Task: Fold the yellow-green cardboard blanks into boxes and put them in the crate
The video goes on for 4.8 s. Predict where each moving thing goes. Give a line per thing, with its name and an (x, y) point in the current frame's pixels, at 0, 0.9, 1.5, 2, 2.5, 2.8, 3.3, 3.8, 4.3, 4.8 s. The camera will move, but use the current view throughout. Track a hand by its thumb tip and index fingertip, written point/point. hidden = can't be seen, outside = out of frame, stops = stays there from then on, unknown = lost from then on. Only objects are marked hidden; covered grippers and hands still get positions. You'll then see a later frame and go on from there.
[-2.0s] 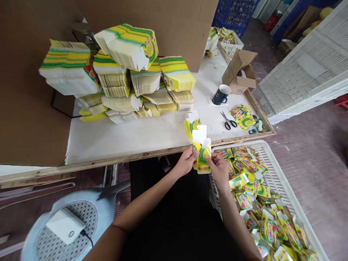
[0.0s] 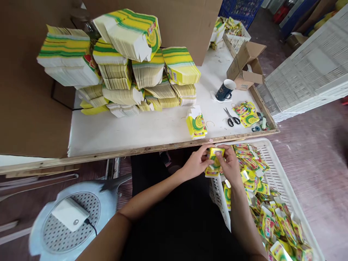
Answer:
yellow-green cardboard box blank: (197, 124) (207, 139) (200, 145) (206, 149) (206, 159) (206, 159) (206, 157) (205, 155) (221, 159) hidden
left hand: (217, 162)/(216, 147) (202, 149)/(201, 138) (199, 145)/(206, 144) (205, 153)/(201, 136) (208, 162)/(207, 142) (207, 158)/(209, 146) (206, 159)/(209, 145) (207, 158)/(211, 144) (211, 154)/(215, 139) (199, 145)/(203, 142)
right hand: (218, 152)/(219, 147) (211, 147)/(214, 146) (205, 152)/(205, 151) (211, 150)/(214, 140) unknown

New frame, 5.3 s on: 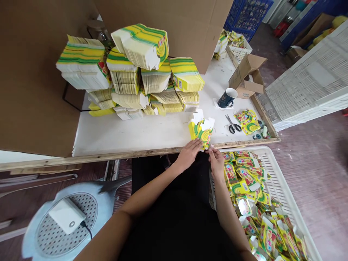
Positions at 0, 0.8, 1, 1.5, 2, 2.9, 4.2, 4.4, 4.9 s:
yellow-green cardboard box blank: (205, 136) (201, 148) (199, 148) (202, 147) (207, 162) (208, 163) hidden hidden hidden
yellow-green cardboard box blank: (195, 127) (195, 127) (195, 127) (195, 127) (195, 127) (195, 127) (218, 146) (210, 151) (200, 155)
left hand: (199, 150)/(205, 145) (198, 152)/(208, 147) (199, 152)/(207, 148) (202, 151)/(195, 137) (206, 165)/(204, 149) (208, 163)/(209, 149) (202, 167)/(206, 166) (200, 155)/(200, 145) (199, 157)/(205, 150)
right hand: (210, 148)/(209, 150) (206, 155)/(207, 153) (205, 155)/(206, 153) (205, 154)/(207, 154) (213, 153)/(211, 154) (209, 155)/(210, 149) (212, 153)/(210, 153) (210, 156)/(213, 152) (203, 157)/(203, 153)

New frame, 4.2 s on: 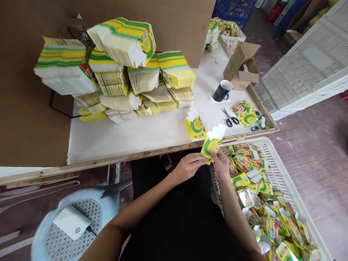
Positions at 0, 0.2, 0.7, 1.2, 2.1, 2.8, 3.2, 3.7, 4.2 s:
yellow-green cardboard box blank: (212, 144) (205, 149) (196, 154) (196, 152) (201, 163) (204, 164) hidden hidden hidden
yellow-green cardboard box blank: (195, 125) (195, 125) (195, 125) (195, 125) (195, 125) (195, 125) (195, 125) (201, 133) (199, 147)
left hand: (202, 164)/(206, 163) (198, 153)/(198, 143) (196, 155)/(203, 148) (199, 150)/(197, 146) (203, 162)/(202, 147) (206, 162)/(203, 149) (205, 151)/(205, 137) (196, 146)/(201, 147) (196, 148)/(200, 139)
right hand: (211, 150)/(209, 150) (209, 153)/(212, 148) (201, 154)/(201, 151) (201, 153)/(203, 154) (213, 150)/(207, 150) (207, 152)/(205, 149) (235, 155)/(237, 152) (210, 149)/(209, 149) (206, 153)/(208, 149)

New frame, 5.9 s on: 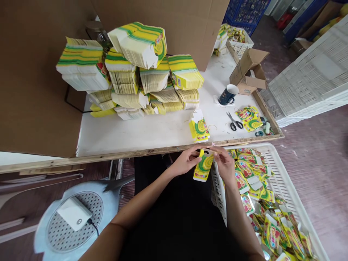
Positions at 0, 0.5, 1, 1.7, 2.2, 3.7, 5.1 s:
yellow-green cardboard box blank: (204, 165) (204, 160) (230, 159) hidden hidden hidden hidden
yellow-green cardboard box blank: (200, 127) (200, 127) (200, 127) (202, 138) (198, 146) (203, 160) hidden
yellow-green cardboard box blank: hidden hidden hidden (194, 125) (194, 125) (194, 125) (205, 140)
left hand: (205, 159)/(206, 147) (205, 155)/(206, 146) (218, 156)/(219, 141) (204, 158)/(207, 153) (199, 147)/(207, 143) (206, 160)/(205, 147) (205, 158)/(208, 149)
right hand: (215, 153)/(211, 149) (206, 154)/(208, 148) (236, 154)/(239, 149) (209, 148)/(213, 148) (207, 154)/(208, 149) (216, 149)/(210, 147) (213, 151)/(217, 149)

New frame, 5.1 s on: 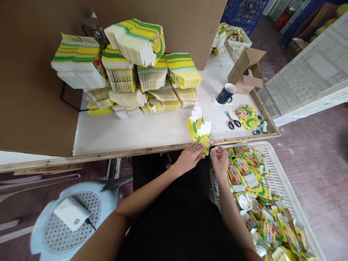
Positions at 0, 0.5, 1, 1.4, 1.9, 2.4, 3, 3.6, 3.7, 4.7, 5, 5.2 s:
yellow-green cardboard box blank: (203, 138) (205, 151) (213, 154) (211, 157) (216, 169) (202, 163) (211, 171) hidden hidden hidden hidden hidden
yellow-green cardboard box blank: (195, 124) (195, 124) (195, 124) (195, 124) (195, 124) (195, 124) (195, 124) (205, 143) (212, 159) (209, 171) (214, 169) (214, 174)
left hand: (204, 157)/(207, 148) (202, 154)/(206, 148) (204, 159)/(206, 153) (203, 160)/(193, 145) (206, 173)/(203, 153) (206, 169)/(208, 158) (213, 176)/(212, 162) (204, 161)/(207, 158) (208, 180)/(213, 175) (209, 169)/(210, 170) (212, 174)/(205, 155) (210, 177)/(210, 158)
right hand: (212, 149)/(215, 147) (209, 157)/(210, 154) (208, 160)/(206, 157) (206, 159)/(208, 158) (215, 163)/(210, 162) (207, 166)/(210, 159) (219, 174)/(220, 167) (217, 161)/(212, 159) (216, 163)/(214, 161) (212, 175)/(211, 176) (217, 172)/(221, 168) (219, 176)/(221, 163)

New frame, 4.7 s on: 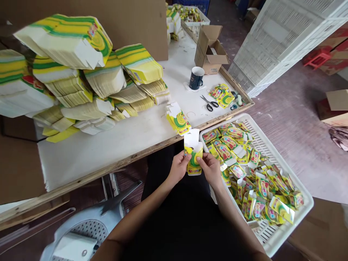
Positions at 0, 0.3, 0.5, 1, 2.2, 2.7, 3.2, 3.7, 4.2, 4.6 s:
yellow-green cardboard box blank: (194, 154) (198, 151) (198, 155) (198, 161) hidden hidden hidden hidden hidden hidden
yellow-green cardboard box blank: (179, 120) (179, 120) (179, 120) (179, 120) (179, 122) (199, 140) (192, 148) (195, 146) (198, 164) (199, 162)
left hand: (193, 153)/(196, 153) (197, 156)/(189, 141) (195, 159)/(193, 142) (197, 161)/(195, 146) (186, 136)/(189, 130) (193, 154)/(192, 140) (194, 153)/(201, 148) (198, 155)/(189, 138) (200, 168)/(200, 154) (200, 163)/(198, 149)
right hand: (198, 157)/(198, 158) (201, 153)/(205, 149) (203, 156)/(204, 144) (205, 151)/(202, 145) (229, 150)/(229, 149) (204, 148)/(210, 146) (200, 152)/(199, 150) (200, 151)/(205, 146) (206, 152)/(203, 158) (208, 152)/(202, 152)

